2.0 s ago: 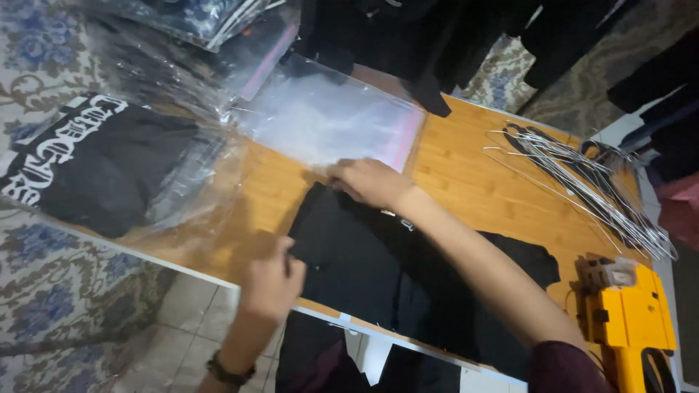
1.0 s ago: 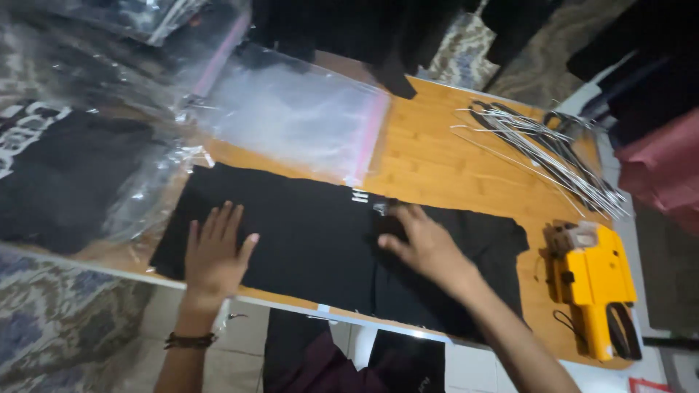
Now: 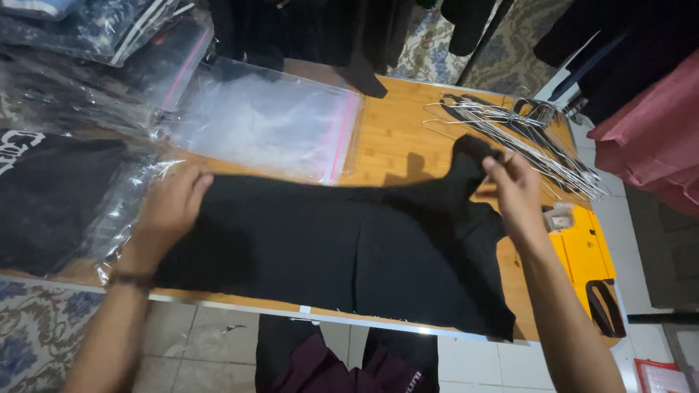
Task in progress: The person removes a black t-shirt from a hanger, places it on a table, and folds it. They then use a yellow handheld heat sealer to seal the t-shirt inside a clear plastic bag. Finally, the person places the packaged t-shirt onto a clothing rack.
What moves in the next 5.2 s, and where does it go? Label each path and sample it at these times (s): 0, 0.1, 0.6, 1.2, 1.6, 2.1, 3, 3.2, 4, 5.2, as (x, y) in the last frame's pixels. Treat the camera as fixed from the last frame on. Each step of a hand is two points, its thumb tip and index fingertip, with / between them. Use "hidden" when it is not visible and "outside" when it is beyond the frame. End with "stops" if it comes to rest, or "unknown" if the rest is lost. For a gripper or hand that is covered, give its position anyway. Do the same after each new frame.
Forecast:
black t-shirt with white print: (333, 249) (334, 236) (332, 217) (325, 215) (328, 216) (333, 216) (336, 216) (334, 215) (332, 238) (329, 231)
left hand: (209, 179)/(208, 175) (215, 151)/(213, 147) (241, 104)/(233, 102) (270, 139)/(276, 124) (292, 170)/(273, 138) (268, 150)/(244, 128) (299, 212)/(302, 194) (288, 242)/(287, 219) (259, 302)/(250, 300) (302, 222)/(297, 205)
right hand: (484, 162)/(488, 172) (486, 137)/(488, 143) (461, 98)/(470, 105) (360, 184)/(365, 155) (367, 198)/(374, 170) (424, 200)/(449, 178) (397, 242)/(410, 213) (394, 249)/(404, 237) (420, 356)/(408, 352) (473, 256)/(487, 235)

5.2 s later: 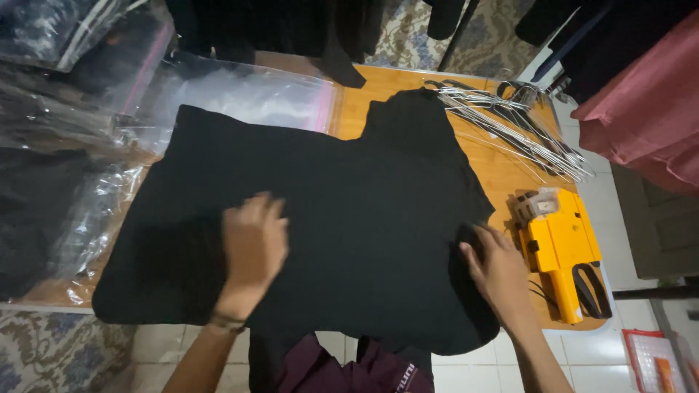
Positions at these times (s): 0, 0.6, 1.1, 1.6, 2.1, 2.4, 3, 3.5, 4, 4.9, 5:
black t-shirt with white print: (311, 227) (308, 221) (310, 217) (272, 227) (248, 227) (242, 228) (221, 224) (234, 229) (240, 259) (344, 272) (344, 269)
left hand: (283, 220)/(277, 202) (481, 194)/(511, 182) (472, 166)/(486, 159) (303, 138)/(319, 127) (179, 175)/(189, 163) (233, 223)/(182, 200) (153, 268)/(134, 268) (154, 273)/(138, 269) (171, 270)/(154, 255) (263, 231)/(259, 233) (257, 256)/(253, 254)
right hand: (460, 245)/(474, 224) (483, 304)/(508, 311) (481, 294)/(498, 301) (323, 275)/(342, 271) (236, 191)/(226, 189) (239, 185)/(192, 175) (187, 158)/(171, 145) (203, 172)/(192, 154) (320, 168)/(323, 156) (406, 193)/(421, 188) (414, 194)/(426, 190)

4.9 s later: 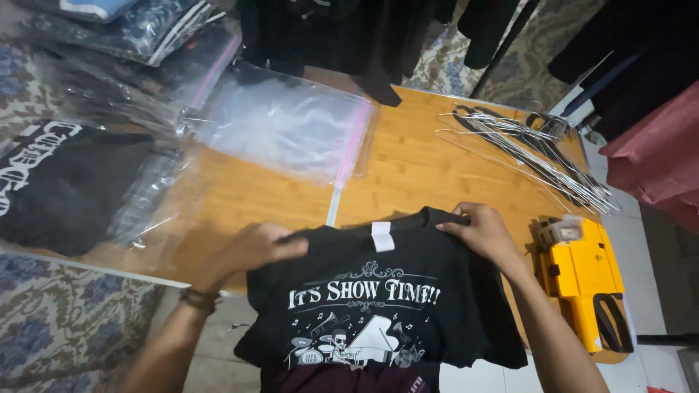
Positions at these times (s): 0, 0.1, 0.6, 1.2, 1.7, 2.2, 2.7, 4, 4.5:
black t-shirt with white print: (374, 300) (375, 297) (371, 330) (375, 262) (368, 277) (365, 312) (373, 233) (368, 239) (370, 241)
left hand: (302, 250)/(295, 252) (294, 274)/(289, 272) (220, 306)/(215, 281) (237, 157)/(222, 149) (304, 253)/(294, 212) (289, 294)/(290, 277) (285, 140)/(275, 133) (261, 152)/(252, 147) (236, 165)/(219, 157)
right hand: (440, 228)/(454, 224) (449, 230)/(461, 228) (517, 331)/(514, 291) (533, 205)/(533, 207) (435, 284)/(455, 250) (468, 299)/(478, 275) (485, 168)/(507, 166) (492, 195)/(510, 186) (514, 198)/(533, 190)

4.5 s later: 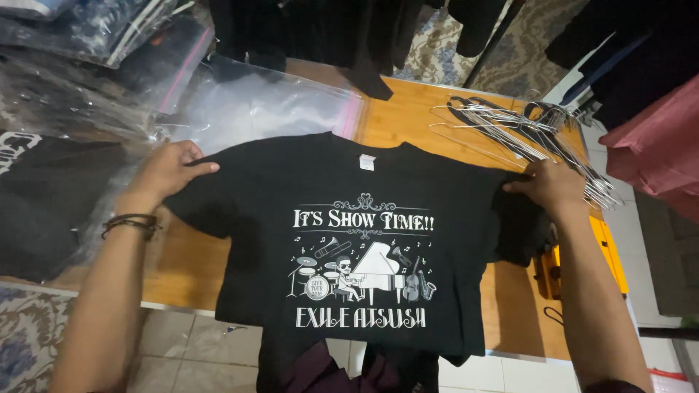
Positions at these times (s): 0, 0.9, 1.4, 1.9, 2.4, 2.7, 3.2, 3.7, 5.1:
black t-shirt with white print: (360, 242) (362, 242) (362, 244) (360, 247) (362, 248) (363, 249) (362, 248) (369, 250) (371, 256)
left hand: (216, 170)/(197, 163) (333, 173)/(317, 145) (300, 171)/(296, 154) (239, 168)/(239, 153) (256, 198)/(227, 174) (256, 197)/(227, 175) (250, 194)/(225, 175) (285, 292)/(262, 263) (217, 277)/(211, 273)
right hand: (506, 190)/(525, 181) (393, 187)/(414, 160) (430, 186)/(453, 165) (428, 184)/(449, 164) (386, 236)/(405, 203) (438, 240)/(462, 212) (448, 251)/(473, 223) (437, 327)/(462, 296) (547, 299)/(544, 295)

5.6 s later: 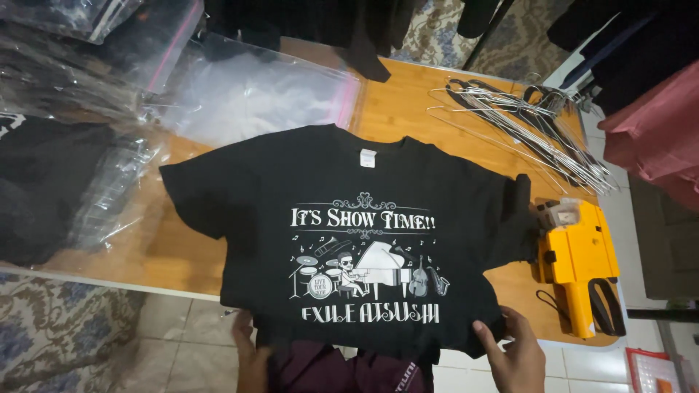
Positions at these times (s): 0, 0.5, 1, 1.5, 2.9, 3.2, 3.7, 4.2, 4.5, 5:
yellow price label gun: (575, 255) (575, 255) (575, 255) (575, 255) (575, 255) (575, 255) (575, 255) (576, 244) (573, 245) (493, 178)
left hand: (262, 340)/(238, 313) (221, 312)/(221, 308) (287, 274)/(281, 254) (314, 272)/(290, 236) (394, 161)/(397, 136) (435, 152)/(439, 130) (459, 195)/(469, 181) (468, 230)/(475, 210) (447, 224)/(453, 206) (361, 159)/(367, 152)
right hand: (477, 325)/(503, 312) (496, 328)/(504, 317) (414, 279)/(423, 255) (423, 277)/(447, 245) (474, 155)/(482, 134) (490, 152)/(505, 131) (547, 246)/(592, 230) (535, 284)/(603, 266) (549, 285)/(604, 264) (507, 235)/(528, 186)

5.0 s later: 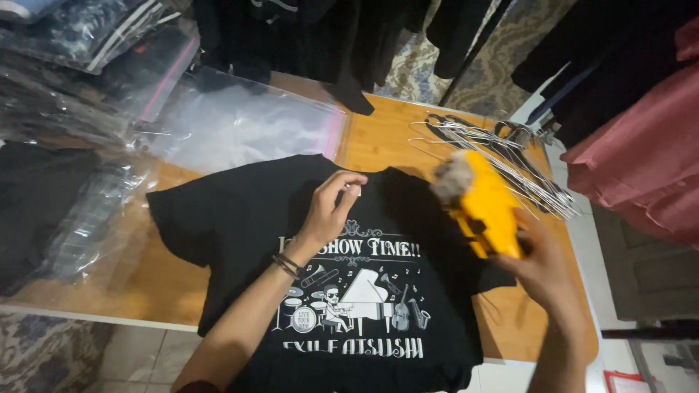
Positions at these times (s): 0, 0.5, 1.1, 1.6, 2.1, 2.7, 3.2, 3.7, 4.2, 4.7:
yellow price label gun: (481, 205) (380, 205) stops
left hand: (358, 187)/(363, 180) (337, 190)/(332, 193) (341, 193)/(332, 199) (339, 193)/(333, 198) (338, 193)/(331, 201) (341, 193)/(331, 200) (343, 193)/(332, 200) (344, 194)/(333, 199) (339, 196)/(330, 198) (339, 202)/(332, 197)
right hand: (495, 258)/(510, 212) (421, 238)/(398, 198) (408, 229)/(398, 193) stops

